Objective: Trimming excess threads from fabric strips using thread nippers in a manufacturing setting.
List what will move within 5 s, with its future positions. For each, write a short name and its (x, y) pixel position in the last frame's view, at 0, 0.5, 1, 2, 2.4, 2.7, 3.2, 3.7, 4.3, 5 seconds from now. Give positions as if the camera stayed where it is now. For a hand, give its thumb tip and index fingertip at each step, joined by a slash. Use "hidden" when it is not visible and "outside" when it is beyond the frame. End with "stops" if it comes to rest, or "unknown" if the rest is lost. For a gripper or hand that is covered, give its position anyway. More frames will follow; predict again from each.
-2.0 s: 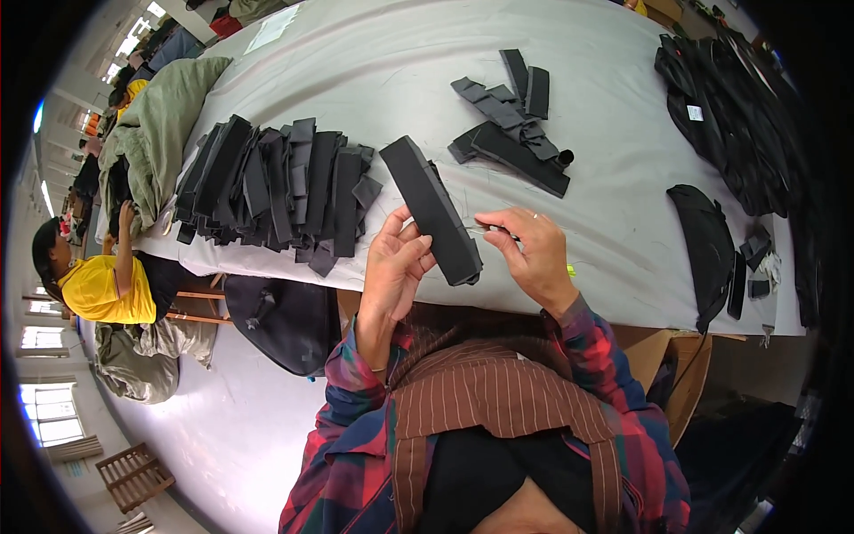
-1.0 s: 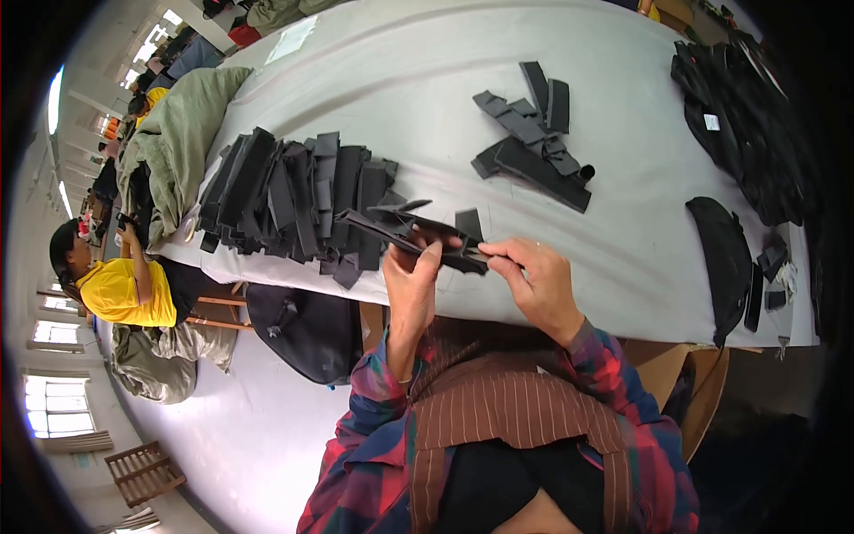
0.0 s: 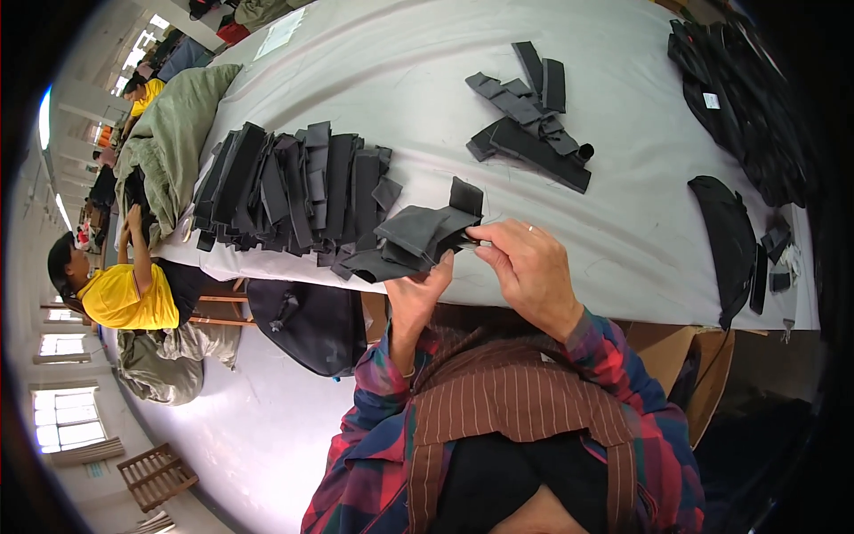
black padded fabric strip: (414, 238) (414, 228) (412, 229) (430, 229) (446, 239) (452, 241) (450, 246) (462, 261) (466, 275) (455, 257)
black thread nippers with neon yellow cord: (476, 240) (459, 238) (443, 231) (504, 219) (493, 211) (484, 211) (486, 211) (483, 195) (508, 216) (492, 264)
left hand: (451, 255)/(429, 226) (440, 257)/(422, 226) (445, 260)/(421, 225) (429, 229)/(421, 215) (444, 236)/(440, 223) (453, 239)/(445, 224) (458, 243)/(445, 224) (470, 258)/(446, 204) (472, 262)/(463, 215) (458, 250)/(444, 209)
right hand: (479, 250)/(482, 239) (471, 247)/(463, 230) (463, 250)/(459, 236) (503, 228)/(494, 215) (499, 218)/(491, 197) (495, 216)/(485, 197) (499, 215)/(491, 207) (496, 197)/(485, 181) (495, 224)/(491, 214) (485, 267)/(475, 254)

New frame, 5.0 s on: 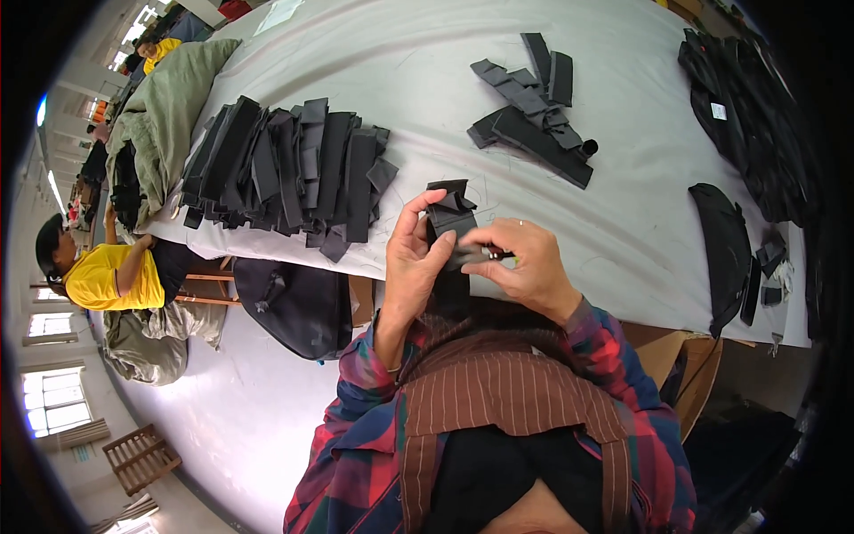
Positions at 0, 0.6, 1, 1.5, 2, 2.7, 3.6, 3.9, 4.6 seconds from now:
black padded fabric strip: (451, 244) (462, 241) (458, 241) (471, 251) (450, 235) (458, 238) (484, 239) (469, 238) (457, 242)
black thread nippers with neon yellow cord: (488, 254) (474, 231) (482, 226) (506, 197) (525, 220) (502, 234) (524, 187) (498, 256) (513, 211)
left hand: (454, 237)/(442, 194) (461, 246)/(455, 195) (458, 250)/(447, 200) (456, 266)/(476, 229) (438, 255)/(453, 200) (448, 253)/(464, 206) (480, 236)/(480, 221) (457, 222)/(467, 233) (436, 217)/(448, 232)
right hand: (481, 257)/(472, 243) (473, 233)/(472, 224) (475, 235)/(476, 222) (488, 202)/(492, 203) (514, 225)/(512, 207) (503, 239)/(501, 230) (505, 187)/(518, 182) (496, 244)/(486, 234) (515, 219)/(514, 202)

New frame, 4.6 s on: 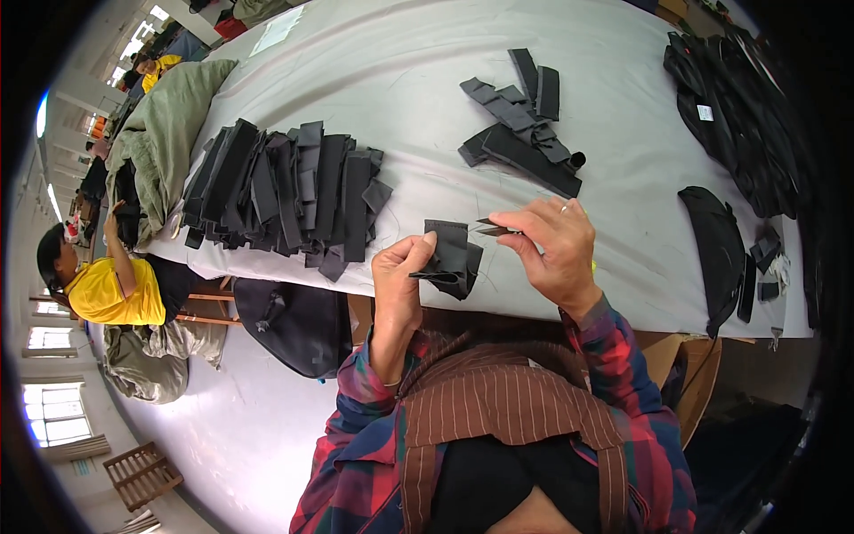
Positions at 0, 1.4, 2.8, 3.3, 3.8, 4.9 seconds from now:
black padded fabric strip: (450, 259) (455, 267) (443, 234) (443, 233) (431, 226) (439, 226)
black thread nippers with neon yellow cord: (503, 227) (514, 236) (475, 262) (480, 266) (472, 266) (508, 240)
left hand: (429, 235)/(442, 249) (435, 249)/(445, 244) (447, 260)/(432, 254) (452, 260)/(435, 256) (442, 257)/(429, 256) (444, 262)/(434, 258)
right hand: (505, 235)/(503, 218) (485, 238)/(495, 236) (471, 267)/(478, 260) (476, 268)/(483, 263) (472, 272)/(480, 262) (481, 252)/(477, 229)

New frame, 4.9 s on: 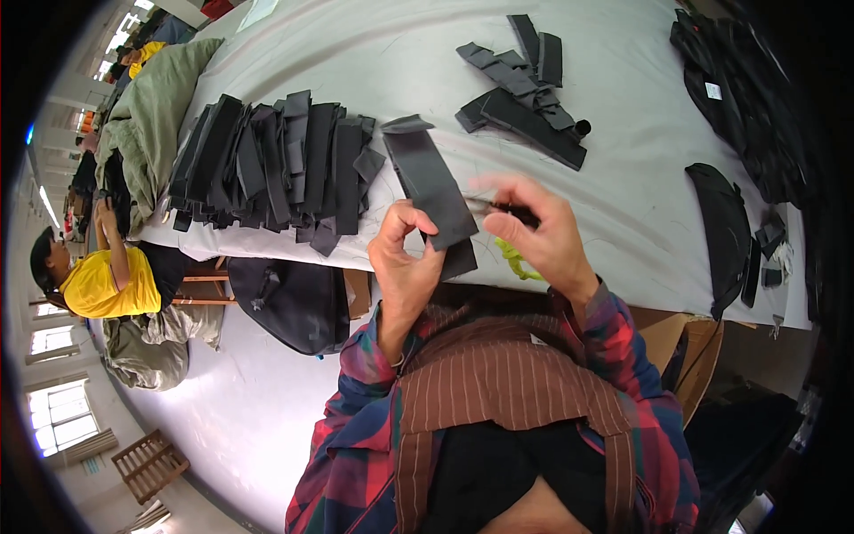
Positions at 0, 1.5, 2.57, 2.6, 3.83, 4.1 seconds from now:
black padded fabric strip: (434, 195) (450, 207) (454, 205) (454, 204) (465, 184) (478, 195)
black thread nippers with neon yellow cord: (510, 210) (505, 212) (464, 219) (465, 217) (507, 200) (509, 201)
left hand: (440, 233)/(430, 229) (448, 232)/(441, 218) (457, 235)/(455, 221) (457, 236)/(456, 221) (469, 254)/(469, 237) (477, 272)/(485, 246)
right hand: (480, 222)/(475, 198) (497, 215)/(504, 205) (468, 219)/(473, 212) (468, 219)/(474, 213) (477, 200)/(487, 161) (477, 214)/(486, 166)

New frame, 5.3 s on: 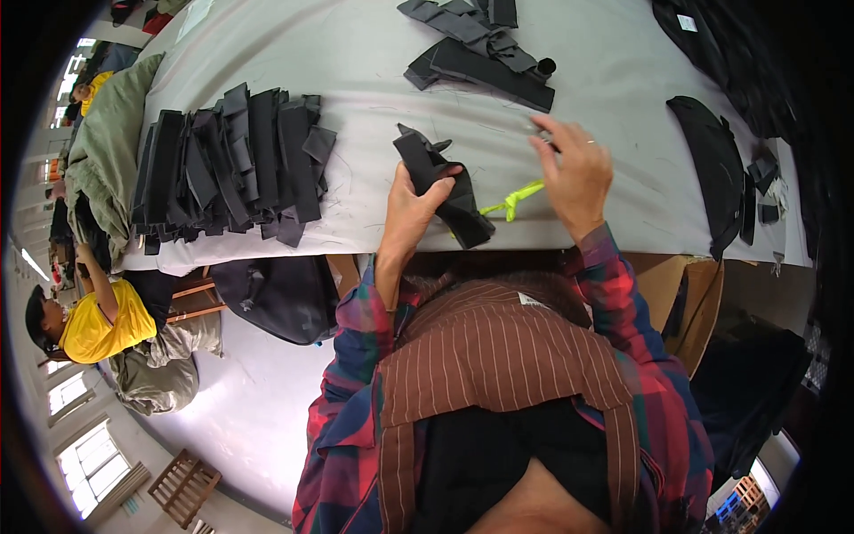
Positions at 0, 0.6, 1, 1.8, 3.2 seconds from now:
black padded fabric strip: (442, 186) (445, 187) (407, 194) (414, 202) (412, 202)
black thread nippers with neon yellow cord: (547, 139) (542, 192) (520, 188) (475, 183) (441, 205)
left hand: (448, 178)/(436, 158) (454, 178)/(439, 159) (420, 183)/(408, 162) (421, 196)/(410, 171) (417, 192)/(408, 171)
right hand: (534, 140)/(537, 122) (557, 156)/(562, 144) (537, 201)/(542, 188) (472, 190)/(464, 180) (448, 210)/(445, 199)

